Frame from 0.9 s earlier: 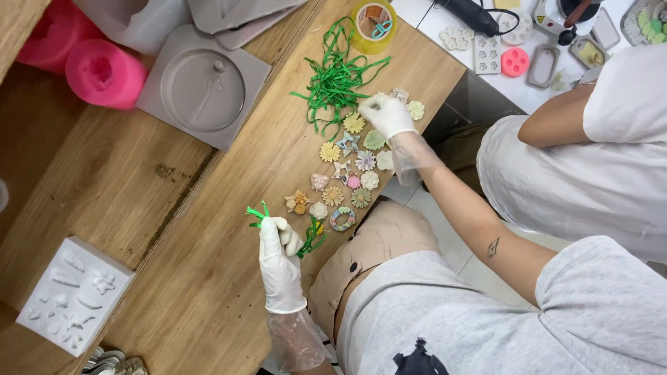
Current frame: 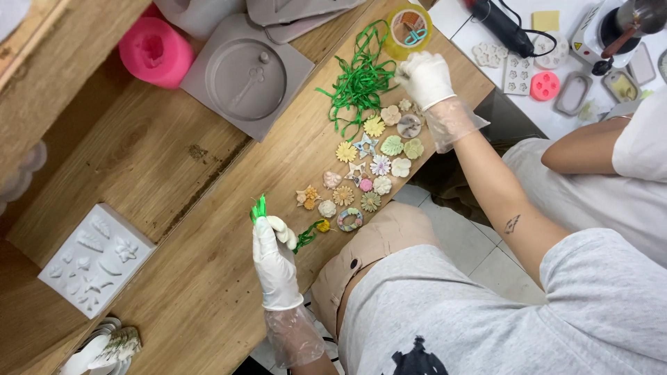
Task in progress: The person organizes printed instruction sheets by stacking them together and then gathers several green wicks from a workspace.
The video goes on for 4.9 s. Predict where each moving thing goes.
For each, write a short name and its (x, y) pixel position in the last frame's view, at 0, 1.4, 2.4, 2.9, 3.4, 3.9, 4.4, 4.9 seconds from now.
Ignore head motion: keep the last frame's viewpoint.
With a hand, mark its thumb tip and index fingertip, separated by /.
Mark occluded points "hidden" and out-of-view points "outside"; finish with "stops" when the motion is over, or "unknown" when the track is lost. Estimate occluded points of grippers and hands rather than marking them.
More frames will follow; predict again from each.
bundle of green wicks: (283, 229) (369, 147) (277, 203) (263, 218) (255, 222) (274, 177) (360, 129) (346, 144)
single green wick: (396, 79) (381, 130) hidden hidden hidden hidden hidden hidden
single green wick: hidden hidden hidden hidden (335, 93) (388, 85) (379, 140) (359, 131)
left hand: (259, 223)/(278, 231) (369, 147)/(383, 138) (262, 191)/(282, 190) (253, 210)/(274, 208) (240, 211)/(262, 208) (269, 165)/(292, 159) (361, 132)/(374, 121) (350, 140)/(367, 142)
right hand: (394, 86)/(403, 81) (413, 136)/(382, 125) (367, 110)/(368, 105) (341, 125)/(339, 120) (340, 94)/(341, 90) (384, 86)/(387, 75) (376, 138)/(375, 127) (359, 130)/(365, 127)

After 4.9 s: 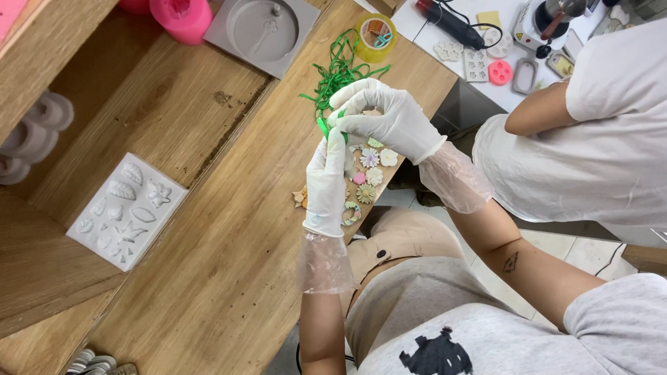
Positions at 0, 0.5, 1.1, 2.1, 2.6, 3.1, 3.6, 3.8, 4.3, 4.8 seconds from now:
bundle of green wicks: (333, 141) (321, 150) (273, 211) (258, 212) (277, 175) (260, 205) (240, 251) (242, 262) (234, 284) (228, 282)
single green wick: hidden hidden hidden (317, 124) (291, 173) hidden hidden hidden hidden hidden
left hand: (337, 138)/(351, 140) (317, 142)/(335, 147) (243, 197)/(262, 216) (234, 199)/(258, 203) (264, 163)/(284, 165) (240, 193)/(262, 180) (176, 245)/(200, 257) (182, 270)/(203, 274) (196, 331)/(202, 315) (186, 322)/(202, 333)
right hand: (345, 124)/(350, 122) (326, 128)/(328, 119) (325, 141)/(325, 136) (317, 125)/(320, 122) (293, 169)/(290, 165) (242, 177)/(238, 167) (255, 257)/(271, 266) (274, 265)/(287, 268) (260, 245)/(264, 233) (261, 242)/(259, 227)

